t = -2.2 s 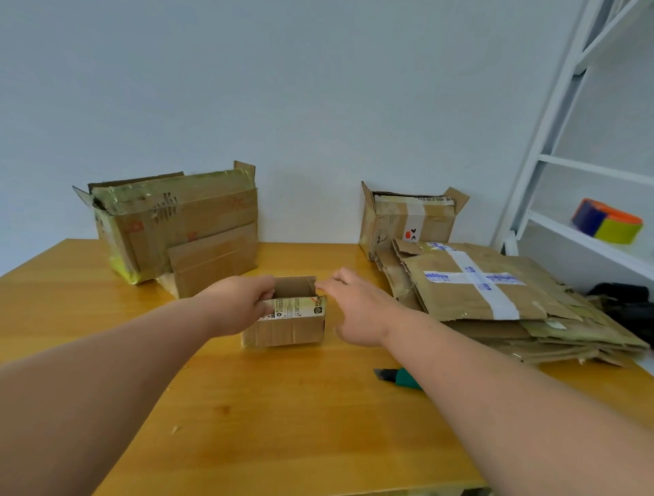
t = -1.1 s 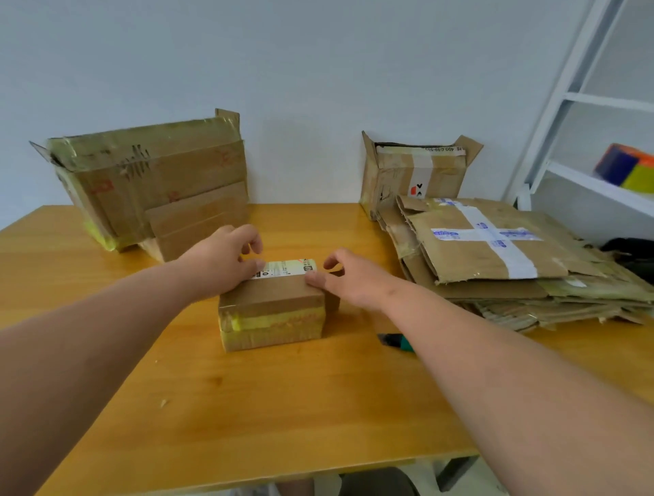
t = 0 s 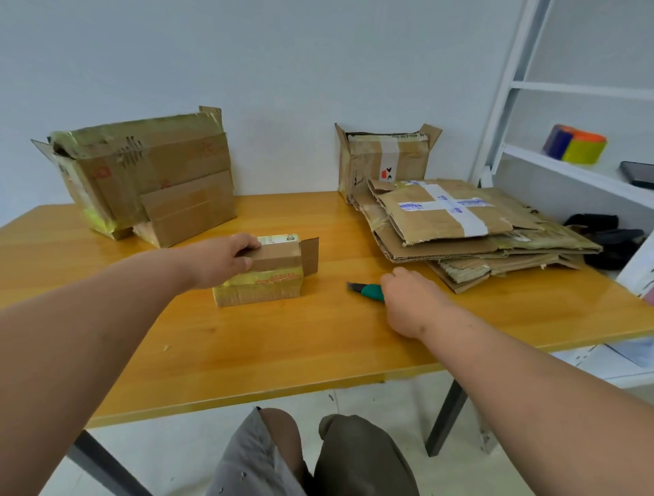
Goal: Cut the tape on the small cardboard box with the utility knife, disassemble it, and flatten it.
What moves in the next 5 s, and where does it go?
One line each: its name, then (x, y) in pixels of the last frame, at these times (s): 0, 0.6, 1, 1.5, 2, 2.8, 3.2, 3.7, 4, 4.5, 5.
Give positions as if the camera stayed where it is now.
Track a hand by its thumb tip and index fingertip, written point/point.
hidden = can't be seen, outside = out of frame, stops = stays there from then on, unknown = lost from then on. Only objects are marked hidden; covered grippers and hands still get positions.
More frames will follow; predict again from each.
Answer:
green utility knife: (376, 292) (301, 294) (252, 304) (250, 303) (256, 301) (302, 289) (321, 283) (365, 277) (337, 279) (321, 271) (318, 266)
left hand: (252, 259)/(261, 245) (258, 252)/(265, 241) (246, 257)/(263, 241) (245, 258)/(265, 243) (246, 257)/(265, 242) (245, 258)/(266, 242) (245, 257)/(267, 242) (245, 256)/(269, 241) (216, 253)/(267, 238) (260, 248)/(265, 240) (258, 249)/(265, 239)
right hand: (389, 297)/(380, 285) (305, 302)/(298, 284) (258, 312)/(251, 292) (260, 314)/(246, 279) (270, 317)/(257, 278) (313, 302)/(305, 274) (332, 293)/(324, 265) (372, 281)/(365, 257) (348, 280)/(333, 271) (326, 270)/(317, 262) (326, 267)/(319, 264)

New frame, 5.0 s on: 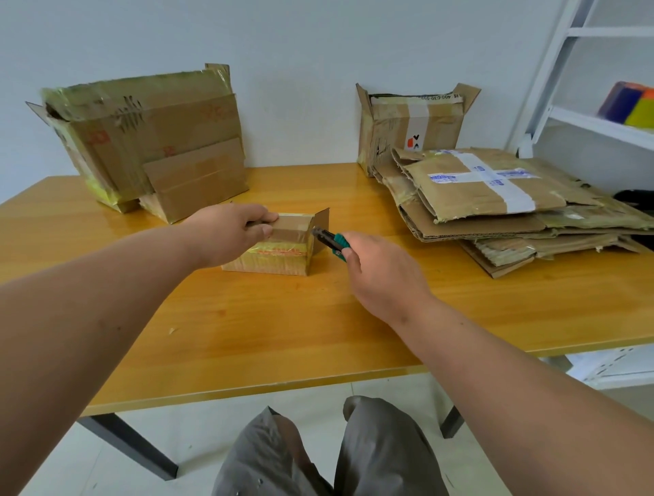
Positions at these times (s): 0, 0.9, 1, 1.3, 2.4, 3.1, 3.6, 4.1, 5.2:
small cardboard box with yellow tape and label: (273, 245) (274, 245) (274, 244) (274, 244) (274, 244) (272, 244) (273, 242) (274, 241) (275, 226)
green utility knife: (338, 244) (337, 264) (338, 262) (337, 258) (334, 269) (355, 261) (346, 259) (340, 261) (361, 232)
left hand: (270, 224)/(278, 214) (271, 223)/(277, 215) (271, 223)/(278, 213) (269, 224)/(278, 215) (270, 224)/(278, 215) (274, 220)/(280, 211) (276, 215)/(281, 208) (278, 213)/(284, 209) (261, 200)/(274, 198)
right hand: (347, 245)/(339, 242) (342, 263)/(339, 251) (344, 260)/(340, 246) (343, 258)/(337, 246) (347, 269)/(338, 265) (358, 264)/(355, 273) (346, 258)/(345, 256) (348, 263)/(339, 250) (364, 233)/(358, 230)

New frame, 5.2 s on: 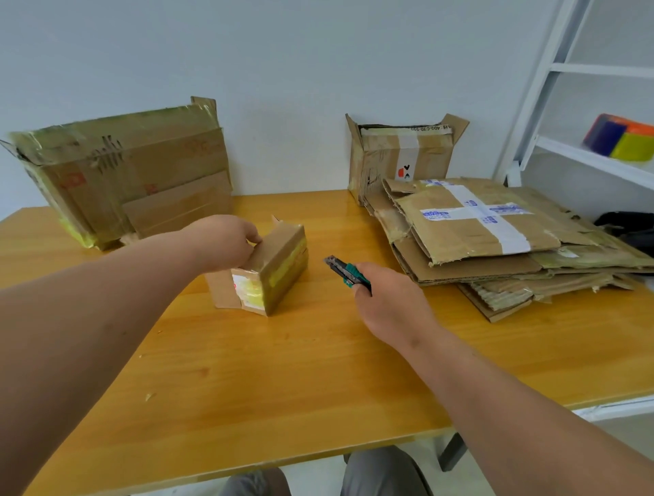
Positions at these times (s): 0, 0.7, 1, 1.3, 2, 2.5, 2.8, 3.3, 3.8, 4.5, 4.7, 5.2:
small cardboard box with yellow tape and label: (264, 269) (262, 269) (282, 268) stops
green utility knife: (354, 276) (331, 280) (341, 279) (350, 270) (355, 318) (352, 316) (354, 316) (354, 316) (333, 288) (331, 302) (338, 298) (334, 296)
left hand: (248, 243)/(262, 239) (263, 277)/(275, 238) (300, 265)/(293, 234) (283, 281)/(294, 235) (285, 271)/(292, 237) stops
right hand: (357, 278)/(350, 272) (335, 282)/(332, 271) (346, 283)/(337, 279) (355, 270)/(348, 283) (343, 295)/(328, 286) (338, 289)/(331, 279) (340, 290)/(333, 280) (339, 289)/(331, 281) (338, 293)/(332, 310) (343, 304)/(344, 318) (347, 298)/(344, 313) (344, 298)/(341, 310)

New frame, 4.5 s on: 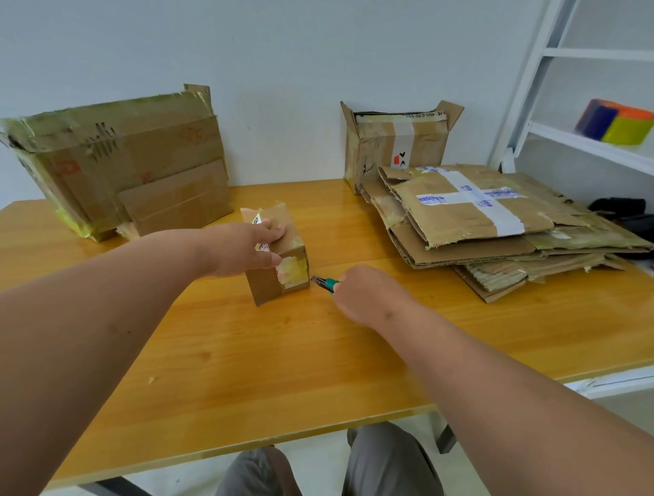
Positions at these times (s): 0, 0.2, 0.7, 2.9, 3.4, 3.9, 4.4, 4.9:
green utility knife: (330, 285) (337, 281) (333, 280) (356, 303) (337, 297) (364, 305) (375, 298) (367, 280)
left hand: (282, 256)/(288, 224) (281, 256)/(287, 224) (281, 256)/(288, 224) (282, 256)/(288, 224) (277, 259)/(287, 225) (296, 249)/(284, 233) (264, 258)/(294, 235) (247, 251)/(281, 233)
right hand: (342, 287)/(343, 301) (346, 282)/(343, 297) (342, 281)/(339, 293) (344, 284)/(341, 293) (348, 290)/(342, 302) (342, 281)/(334, 291) (355, 271)/(349, 290) (376, 287)/(372, 270)

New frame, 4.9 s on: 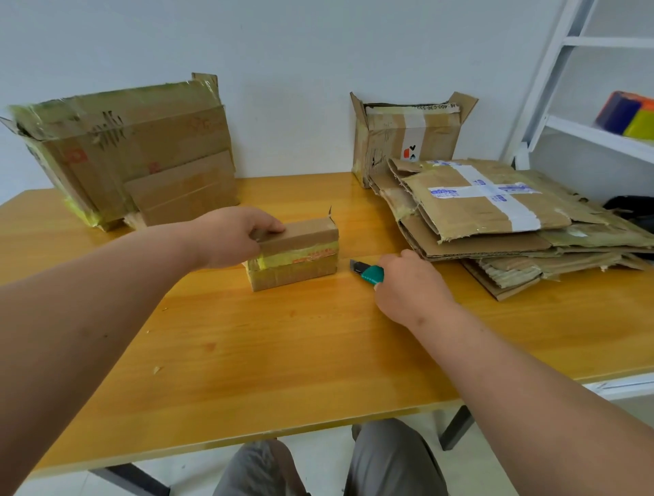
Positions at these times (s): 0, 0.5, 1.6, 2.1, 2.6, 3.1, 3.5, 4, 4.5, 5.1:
green utility knife: (374, 275) (397, 283) stops
left hand: (253, 244)/(287, 226) (254, 245)/(273, 225) (295, 254)/(279, 226) (296, 246)/(276, 221) (287, 211)/(266, 217) (286, 206)/(263, 217) (296, 214)/(269, 216) (292, 218)/(249, 196) (276, 242)/(244, 190) (247, 239)/(260, 242)
right hand: (383, 282)/(379, 266) (340, 257)/(335, 226) (316, 253)/(315, 226) (321, 245)/(327, 231) (323, 232)/(340, 197) (309, 241)/(335, 217) (339, 245)/(344, 221) (329, 217)/(330, 214) (331, 211)/(341, 237) (353, 227)/(349, 220)

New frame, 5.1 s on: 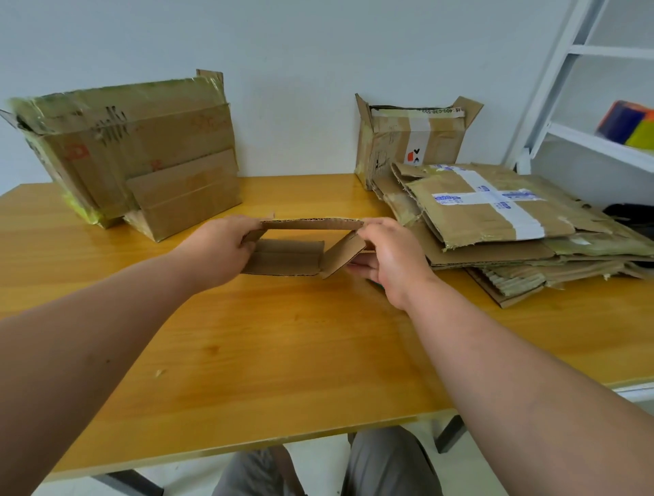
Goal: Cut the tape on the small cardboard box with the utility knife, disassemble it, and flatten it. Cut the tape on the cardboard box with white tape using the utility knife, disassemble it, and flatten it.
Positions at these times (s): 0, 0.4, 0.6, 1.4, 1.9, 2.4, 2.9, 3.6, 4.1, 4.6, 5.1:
small cardboard box with yellow tape and label: (301, 248) (298, 272) (294, 281) (288, 280) (289, 281) (291, 285) (288, 298) (295, 273) (355, 206) (442, 164) (468, 199)
left hand: (252, 240)/(265, 243) (239, 275)/(275, 263) (271, 272)/(274, 261) (289, 284)/(280, 253) (288, 288)/(280, 252) (280, 297)/(279, 258) (277, 316)/(243, 250) (247, 271)/(223, 184) (342, 262)/(306, 198) (414, 189)/(410, 154) (452, 211)/(445, 198)
right hand: (360, 230)/(355, 223) (332, 270)/(338, 260) (335, 282)/(334, 274) (290, 285)/(298, 260) (295, 285)/(303, 255) (300, 293)/(301, 265) (298, 310)/(306, 280) (347, 273)/(351, 258) (407, 233)/(412, 219) (474, 183)/(490, 163) (485, 206)/(500, 211)

